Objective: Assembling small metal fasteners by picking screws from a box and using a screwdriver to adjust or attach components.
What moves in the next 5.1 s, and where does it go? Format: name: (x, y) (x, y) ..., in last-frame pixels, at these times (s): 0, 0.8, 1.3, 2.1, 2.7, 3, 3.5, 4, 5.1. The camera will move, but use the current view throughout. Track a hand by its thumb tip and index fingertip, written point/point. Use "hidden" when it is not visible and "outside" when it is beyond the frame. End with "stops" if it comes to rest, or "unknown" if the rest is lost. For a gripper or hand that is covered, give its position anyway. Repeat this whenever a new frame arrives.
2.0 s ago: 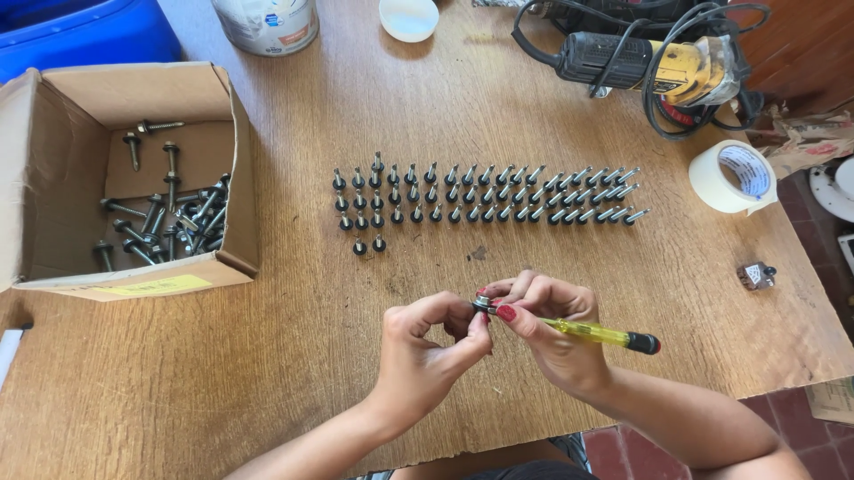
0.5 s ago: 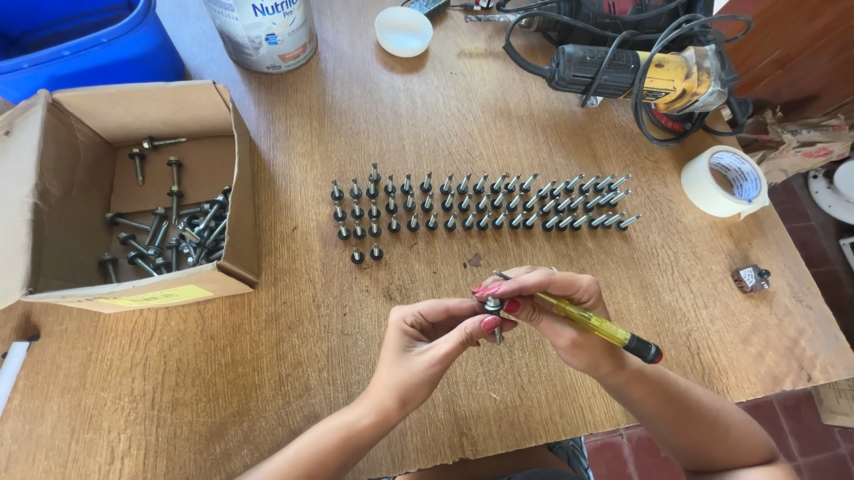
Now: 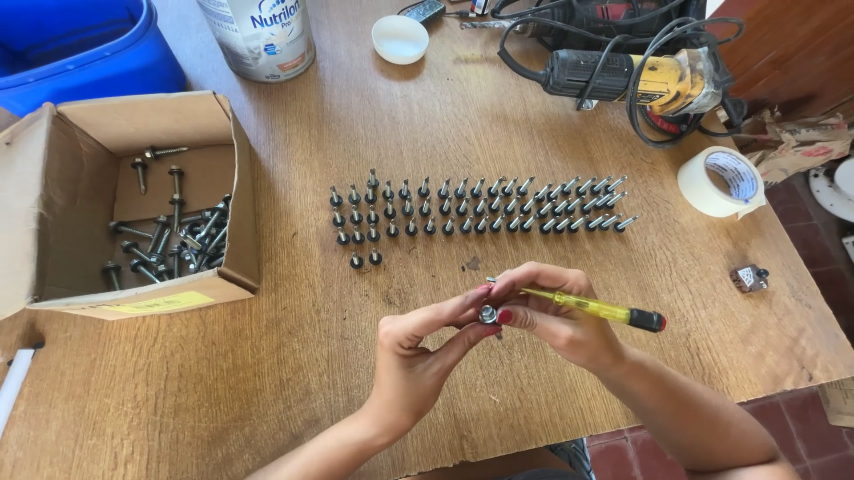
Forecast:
yellow screwdriver with black and red cap: (576, 303) (583, 315) (591, 329) (589, 340) (586, 344) (589, 344) (589, 345) (590, 343) (601, 354)
metal screw with black washer: (491, 319) (489, 320) (489, 325) (492, 332) (492, 335) (496, 340) (494, 339) (497, 348) (499, 353)
left hand: (493, 336)/(486, 292) (489, 333)/(484, 304) (489, 337)/(483, 309) (490, 343)/(486, 314) (487, 346)/(482, 321) (490, 352)/(487, 323) (489, 352)/(485, 324) (491, 360)/(489, 332) (496, 362)/(492, 332)
right hand: (500, 315)/(493, 295) (520, 319)/(531, 309) (517, 325)/(531, 322) (517, 336)/(528, 329) (515, 338)/(523, 334) (522, 340)/(528, 334) (520, 339)/(527, 336) (523, 348)/(531, 342) (523, 359)/(537, 346)

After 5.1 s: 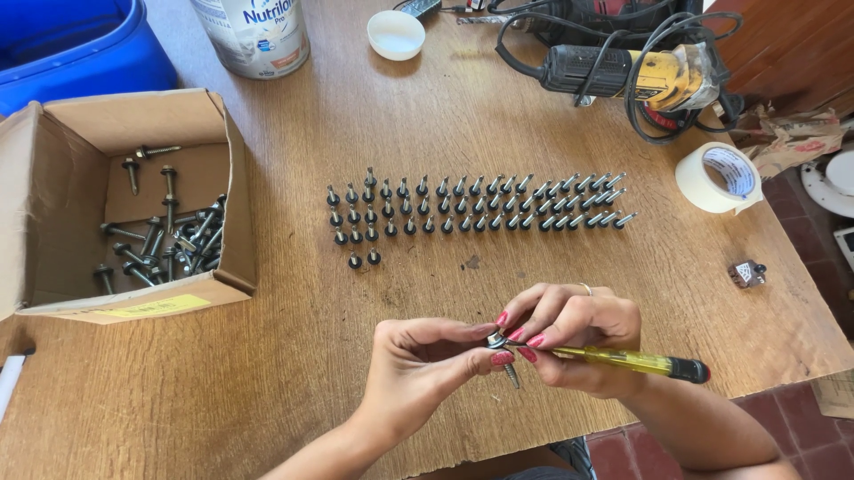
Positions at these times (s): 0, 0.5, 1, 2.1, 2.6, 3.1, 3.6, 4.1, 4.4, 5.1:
yellow screwdriver with black and red cap: (607, 356) (605, 357) (602, 351) (588, 323) (582, 321) (591, 331) (600, 334) (598, 335) (592, 334) (593, 340)
metal screw with black washer: (503, 356) (499, 353) (499, 351) (498, 341) (500, 341) (494, 334) (501, 343) (500, 343) (498, 340) (495, 338)
left hand: (500, 365)/(495, 335) (496, 358)/(493, 334) (492, 358)/(491, 331) (490, 348)/(484, 326) (493, 347)/(486, 324) (497, 347)/(490, 318) (504, 359)/(493, 331) (503, 358)/(494, 329) stops
right hand: (528, 362)/(542, 349) (522, 356)/(541, 350) (518, 354)/(538, 351) (521, 338)/(531, 326) (522, 338)/(535, 330) (531, 335)/(521, 327) (538, 337)/(556, 334) (539, 337)/(554, 335) stops

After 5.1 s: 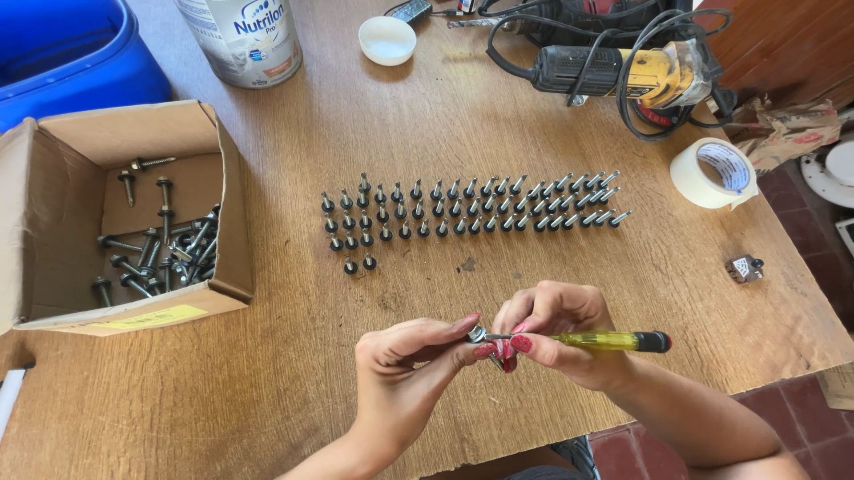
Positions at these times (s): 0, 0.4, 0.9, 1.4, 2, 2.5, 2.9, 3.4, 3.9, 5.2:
yellow screwdriver with black and red cap: (579, 340) (576, 341) (582, 355) (591, 349) (576, 349) (604, 369) (613, 385) (615, 390) (605, 379) (546, 288)
metal screw with black washer: (483, 340) (481, 339) (482, 340) (481, 335) (483, 350) (498, 353) (509, 368) (511, 374) (500, 354) (456, 294)
left hand: (486, 356)/(477, 327) (484, 350)/(475, 324) (483, 353)/(476, 326) (488, 352)/(476, 323) (478, 345)/(454, 303) (512, 373)/(507, 341) (524, 383)/(521, 361) (530, 387)/(522, 363) (516, 367)/(512, 346) (461, 306)/(463, 298)
right hand: (524, 343)/(536, 338) (520, 342)/(535, 336) (516, 351)/(539, 347) (526, 355)/(542, 355) (497, 340)/(484, 326) (529, 360)/(538, 344) (540, 379)/(552, 358) (543, 380)/(555, 368) (531, 365)/(540, 348) (487, 298)/(485, 289)

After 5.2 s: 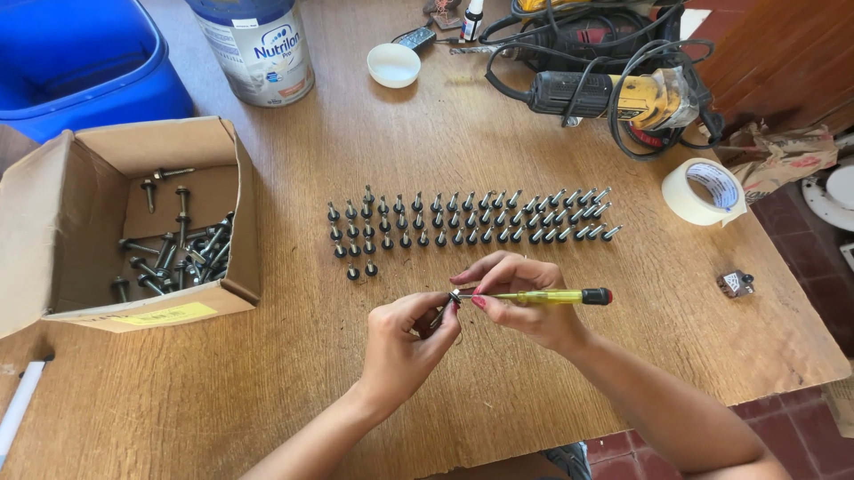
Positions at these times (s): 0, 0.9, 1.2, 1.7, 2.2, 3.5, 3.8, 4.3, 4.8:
yellow screwdriver with black and red cap: (536, 296) (532, 333) (530, 338) (533, 338) (522, 343) (516, 348) stops
right hand: (480, 305)/(478, 296) (469, 316)/(482, 316) (469, 321)/(479, 315) (471, 308)/(483, 311) (465, 314)/(472, 318) (459, 324)/(468, 320) stops

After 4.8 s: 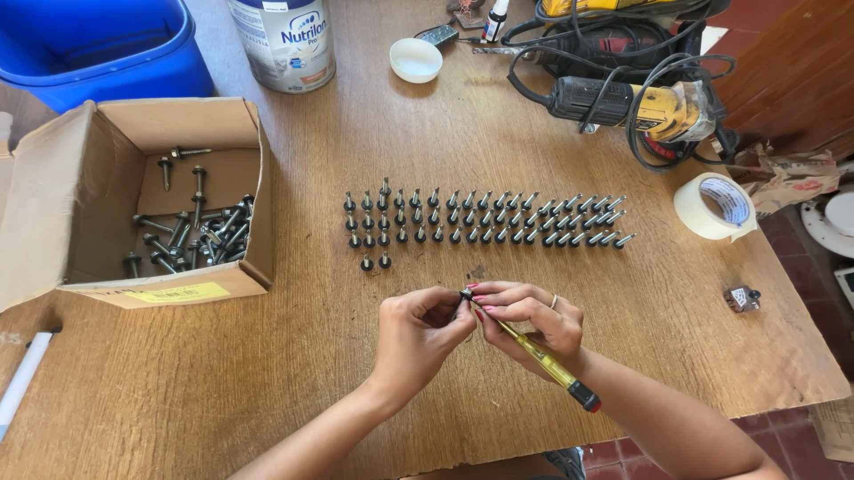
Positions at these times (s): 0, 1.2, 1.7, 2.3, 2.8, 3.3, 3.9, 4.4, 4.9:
yellow screwdriver with black and red cap: (532, 351) (528, 346) (564, 294) (549, 329) (547, 329) (546, 330) (548, 328) (549, 339) (552, 325)
left hand: (470, 309)/(474, 313) (469, 315)/(464, 319) (477, 310)/(479, 306) (474, 307)/(475, 307) (472, 307)/(470, 309) (471, 307)/(469, 309) (468, 299)/(469, 294) (464, 295)/(468, 287) (469, 303)/(471, 299)
right hand: (475, 317)/(488, 315) (473, 317)/(483, 313) (503, 286)/(509, 282) (488, 311)/(496, 306) (488, 312)/(495, 307) (486, 313)/(491, 306) (491, 318)/(498, 298) (495, 320)/(487, 308) (498, 314)/(488, 300)

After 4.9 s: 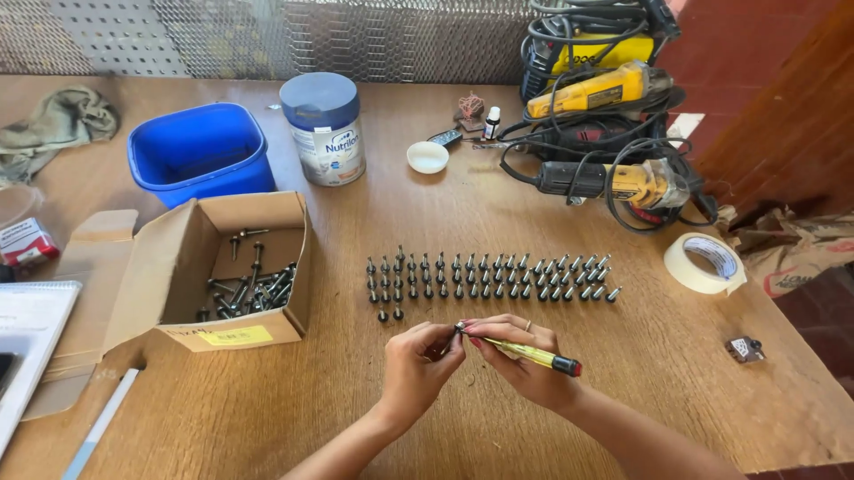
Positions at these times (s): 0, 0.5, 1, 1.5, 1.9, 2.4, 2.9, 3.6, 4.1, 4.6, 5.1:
yellow screwdriver with black and red cap: (522, 351) (530, 330) (531, 324) (526, 330) (527, 334) (530, 329) (533, 323) (533, 321) (531, 316) stops
right hand: (479, 343)/(469, 331) (481, 332)/(475, 322) (486, 325)/(483, 312) (483, 335)/(478, 327) (482, 337)/(480, 329) (486, 335)/(479, 325) (489, 329)/(481, 316) (485, 337)/(483, 330) (482, 338)/(483, 331) (482, 335)/(481, 328) (483, 329)/(479, 323)

